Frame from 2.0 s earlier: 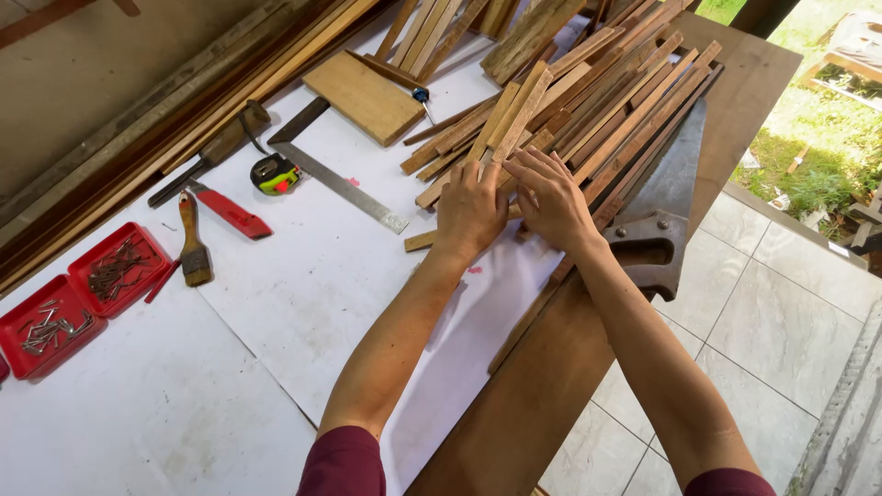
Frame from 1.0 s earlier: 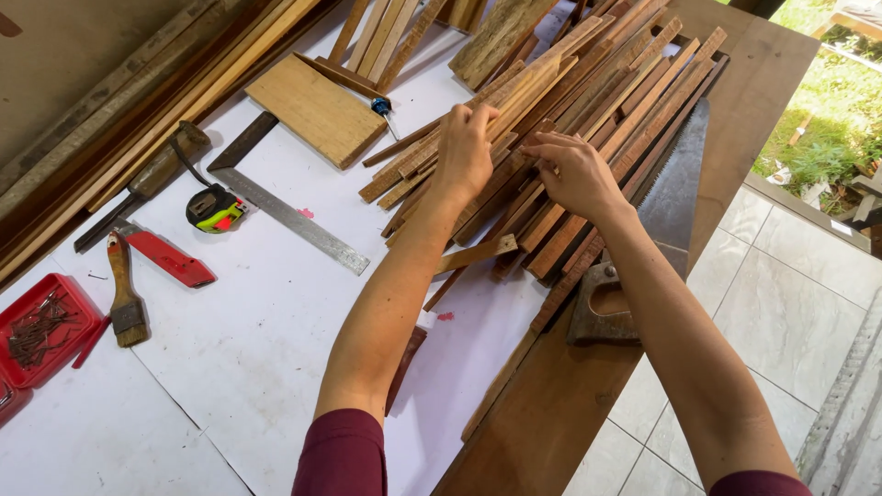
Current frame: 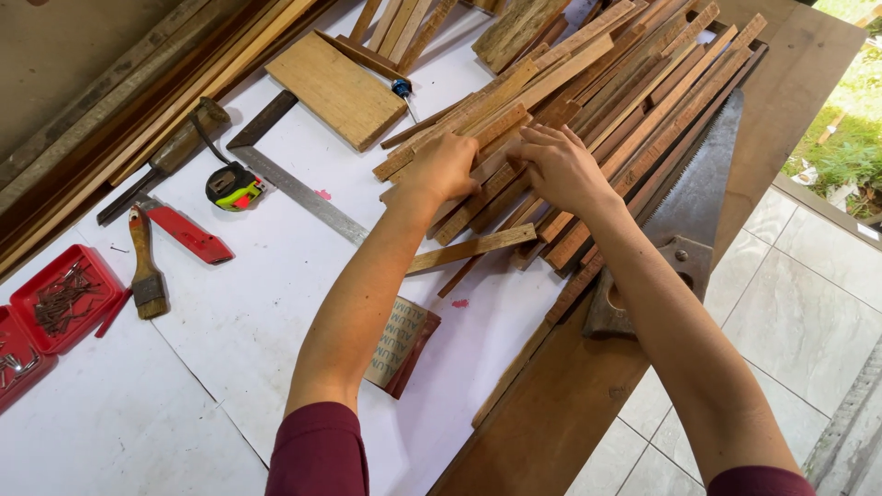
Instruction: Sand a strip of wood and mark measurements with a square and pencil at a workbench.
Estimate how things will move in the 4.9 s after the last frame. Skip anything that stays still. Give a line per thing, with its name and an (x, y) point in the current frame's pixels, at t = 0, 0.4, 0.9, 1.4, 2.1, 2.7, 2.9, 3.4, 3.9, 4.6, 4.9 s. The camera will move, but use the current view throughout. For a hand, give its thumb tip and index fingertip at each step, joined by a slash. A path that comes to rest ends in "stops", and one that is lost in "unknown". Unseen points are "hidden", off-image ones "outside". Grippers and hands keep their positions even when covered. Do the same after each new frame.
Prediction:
sandpaper sanding block: (404, 346) (404, 346) (404, 346) (404, 346) (404, 346) (404, 346) (404, 346) (404, 346) (404, 346) (380, 317) (341, 299)
short brown wood strip: hidden hidden hidden hidden hidden (451, 187) (437, 200) (389, 251) (420, 301) (428, 312) (427, 288)
short pale wood slat: (493, 160) (493, 160) (493, 160) (487, 164) (494, 170) (486, 177) stops
left hand: (474, 191)/(469, 164) (466, 140)/(470, 137) (459, 162)/(463, 152) (463, 173)/(452, 158) (451, 168)/(452, 160) (435, 183)/(435, 161) (419, 199)/(419, 179) (376, 261)/(379, 241) (412, 345)/(379, 301) (389, 366)/(347, 312) (351, 340)/(308, 320)
right hand: (532, 167)/(511, 148) (521, 148)/(492, 121) (509, 151)/(499, 140) (507, 149)/(484, 136) (502, 163)/(485, 142) (464, 171)/(444, 156) (453, 185)/(431, 172) (414, 252)/(385, 237) (420, 313)/(392, 299) (428, 322)/(412, 309) (430, 295)/(410, 277)

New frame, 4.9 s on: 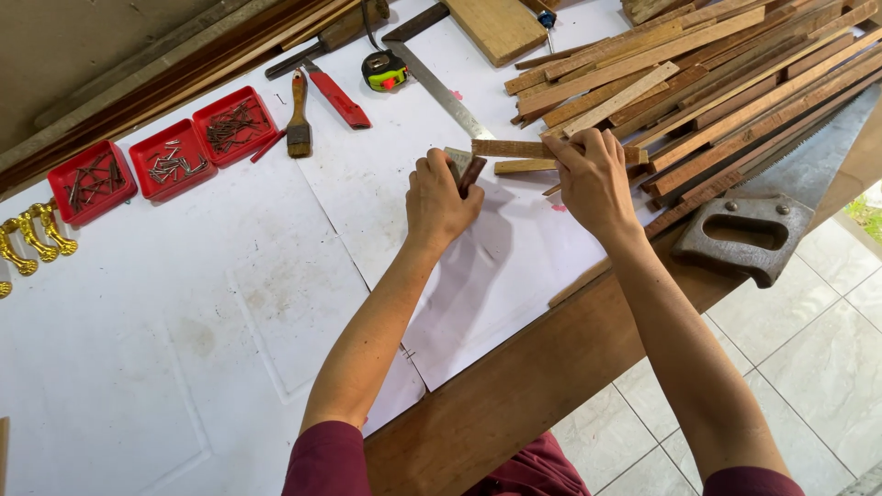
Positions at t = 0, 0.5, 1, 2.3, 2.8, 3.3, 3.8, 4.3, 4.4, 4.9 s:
sandpaper sanding block: (458, 174) (480, 136) (440, 138) (278, 199) (262, 213) (192, 260) (156, 290) (144, 307) (135, 309) (77, 350)
short brown wood strip: (557, 153) (533, 144) (467, 144) (327, 189) (278, 212) (209, 254) (171, 286) (131, 316) (123, 318) (74, 349)
left hand: (473, 191)/(446, 163) (497, 150)/(480, 124) (451, 153)/(437, 137) (288, 214)/(261, 203) (270, 235)/(239, 221) (197, 281)/(162, 275) (156, 316)/(127, 312) (144, 333)/(103, 330) (131, 340)/(89, 332) (70, 377)/(33, 380)
right hand: (557, 160)/(546, 139) (528, 157)/(526, 127) (473, 162)/(471, 135) (331, 204)/(316, 184) (288, 224)/(271, 206) (220, 263)/(197, 251) (184, 292)/(161, 281) (147, 322)/(126, 315) (141, 326)/(113, 314) (91, 356)/(59, 349)

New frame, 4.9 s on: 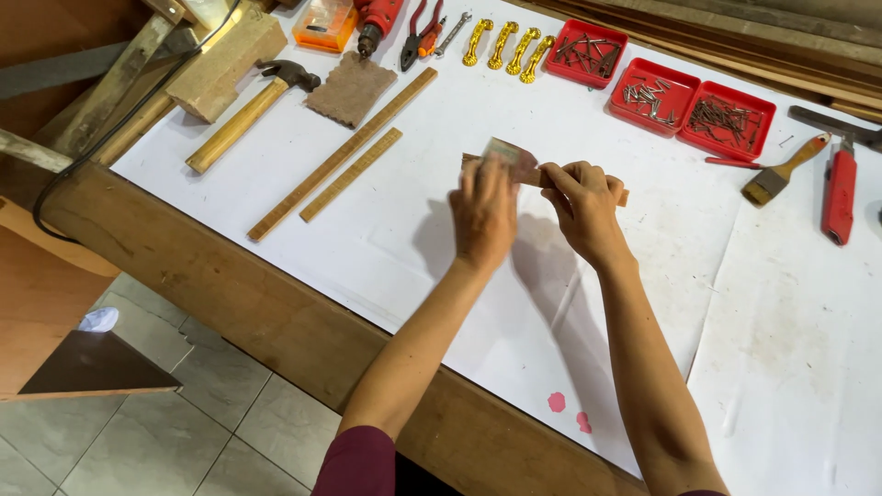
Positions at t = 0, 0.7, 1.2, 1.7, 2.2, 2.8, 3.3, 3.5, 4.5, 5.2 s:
sandpaper sanding block: (507, 164) (471, 163) (424, 159) (435, 169) (448, 170) (471, 174) (502, 178) (491, 187) (567, 194) (623, 204)
short brown wood strip: (546, 179) (495, 174) (479, 172) (459, 181) (460, 176) (465, 171) (459, 182) (483, 179) (554, 185) (600, 192)
left hand: (517, 189)/(507, 169) (482, 189)/(470, 169) (439, 178)/(423, 158) (456, 194)/(443, 181) (442, 182)/(424, 162) (442, 184)/(439, 172) (427, 185)/(432, 183) (449, 187)/(455, 182) (529, 190)/(535, 191) (579, 195)/(578, 195)
right hand: (544, 193)/(542, 171) (497, 188)/(493, 166) (482, 184)/(475, 164) (465, 194)/(445, 148) (455, 205)/(439, 161) (450, 205)/(442, 169) (496, 201)/(482, 166) (484, 207)/(470, 177) (551, 211)/(545, 181) (607, 221)/(602, 187)

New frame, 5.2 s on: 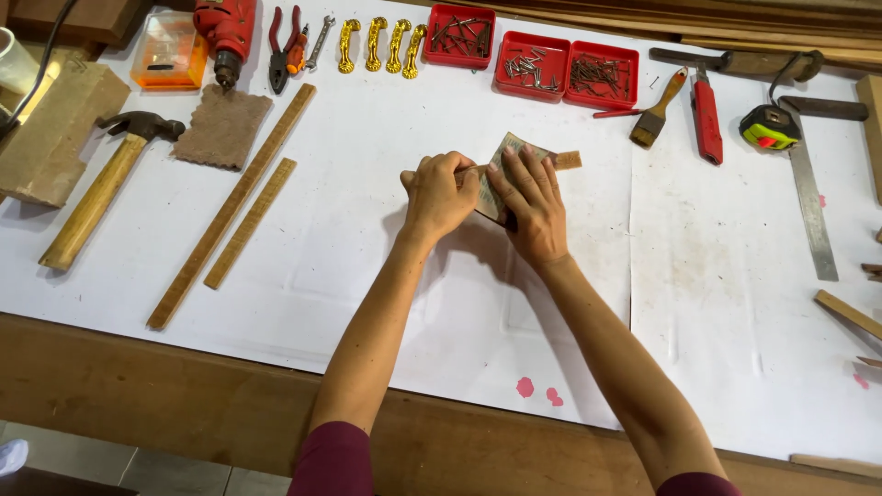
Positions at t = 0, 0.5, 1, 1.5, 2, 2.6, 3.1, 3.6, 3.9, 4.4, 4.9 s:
sandpaper sanding block: (514, 176) (581, 175) (581, 190) (638, 191) (657, 199) (674, 203) (737, 217) (763, 233) (784, 244) (829, 260) (874, 281)
short brown wood strip: (492, 169) (511, 169) (560, 176) (582, 183) (608, 186) (646, 189) (680, 194) (738, 218) (761, 226) (788, 235) (825, 245)
left hand: (473, 176)/(472, 176) (492, 176)/(490, 174) (542, 185)/(539, 178) (563, 190)/(557, 184) (585, 186)/(578, 188) (618, 186)/(624, 191) (649, 197)/(659, 180) (718, 219)/(731, 202) (739, 228)/(752, 210) (764, 237)/(776, 219) (793, 242)/(812, 224)
right hand: (505, 195)/(491, 165) (573, 192)/(564, 157) (570, 208)/(561, 177) (622, 211)/(620, 173) (651, 220)/(651, 181) (668, 224)/(666, 185) (712, 229)/(728, 196) (749, 250)/(752, 212) (775, 261)/(779, 223) (814, 270)/(815, 237) (857, 296)/(865, 257)

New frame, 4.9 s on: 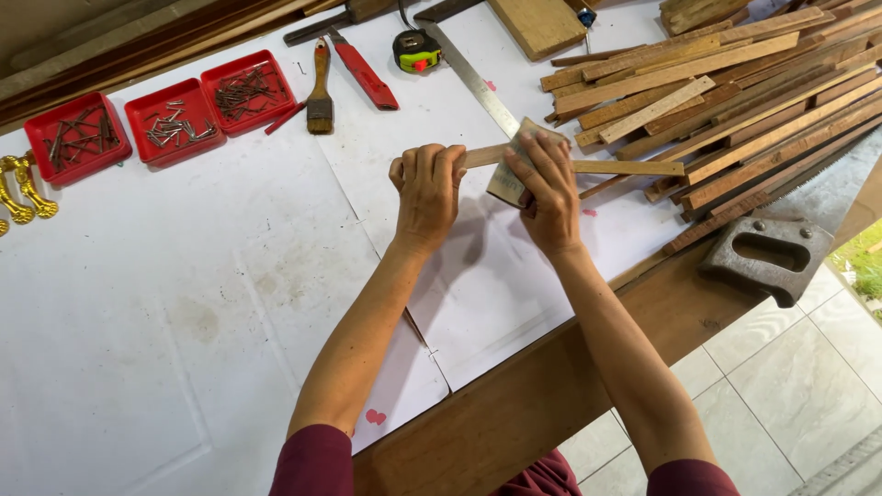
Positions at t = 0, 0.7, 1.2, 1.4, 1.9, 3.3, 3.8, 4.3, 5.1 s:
sandpaper sanding block: (528, 163) (579, 162) (582, 171) (606, 173) (560, 169) (508, 142) (449, 141) (454, 147) (381, 152)
short brown wood strip: (481, 157) (532, 155) (564, 163) (557, 166) (542, 164) (524, 146) (512, 151) (479, 150) (444, 155)
left hand: (462, 168)/(461, 148) (512, 164)/(514, 145) (546, 173)/(551, 154) (538, 171)/(542, 152) (559, 187)/(527, 165) (513, 172)/(506, 137) (462, 165)/(446, 135) (467, 174)/(450, 143) (396, 179)/(376, 154)
right hand: (530, 178)/(508, 151) (571, 173)/(563, 149) (575, 186)/(563, 159) (591, 179)/(589, 157) (557, 175)/(546, 152) (541, 154)/(546, 151) (524, 149)/(531, 156) (492, 153)/(493, 154) (454, 154)/(458, 162)

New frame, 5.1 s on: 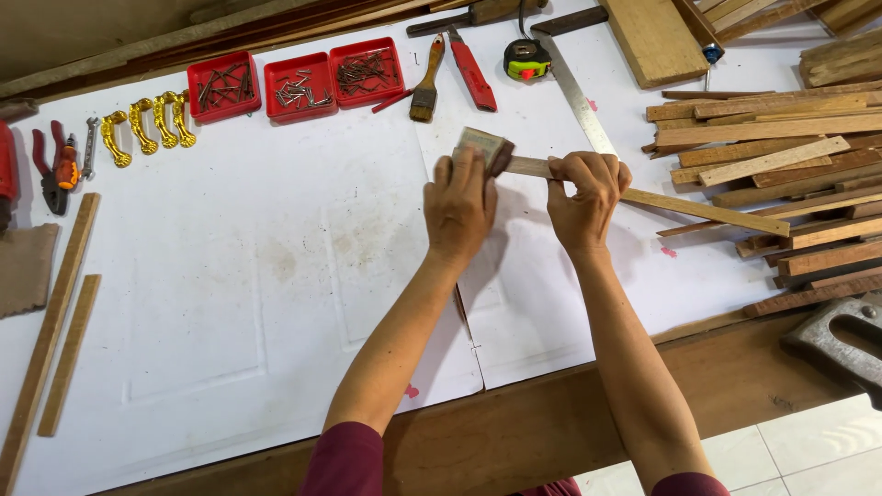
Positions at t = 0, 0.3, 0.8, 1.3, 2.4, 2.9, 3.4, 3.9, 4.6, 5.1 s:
sandpaper sanding block: (482, 154) (488, 160) (412, 171) (397, 184) (288, 204) (295, 201) (270, 204) (224, 228) (196, 244) (198, 247)
short brown wood strip: (542, 168) (517, 166) (476, 174) (423, 183) (339, 197) (321, 203) (300, 204) (293, 217) (260, 230) (228, 237)
left hand: (491, 182)/(477, 155) (495, 190)/(482, 158) (431, 192)/(411, 167) (416, 208)/(394, 184) (312, 226)/(286, 202) (322, 223)/(298, 197) (295, 228)/(272, 202) (256, 244)/(226, 223) (230, 260)/(199, 240) (232, 265)/(203, 244)
right hand: (553, 169)/(555, 177) (531, 171)/(533, 174) (492, 176)/(491, 177) (434, 182)/(434, 184) (344, 195)/(346, 192) (330, 207)/(326, 201) (307, 222)/(307, 206) (292, 232)/(293, 214) (263, 243)/(261, 227) (236, 255)/(229, 235)

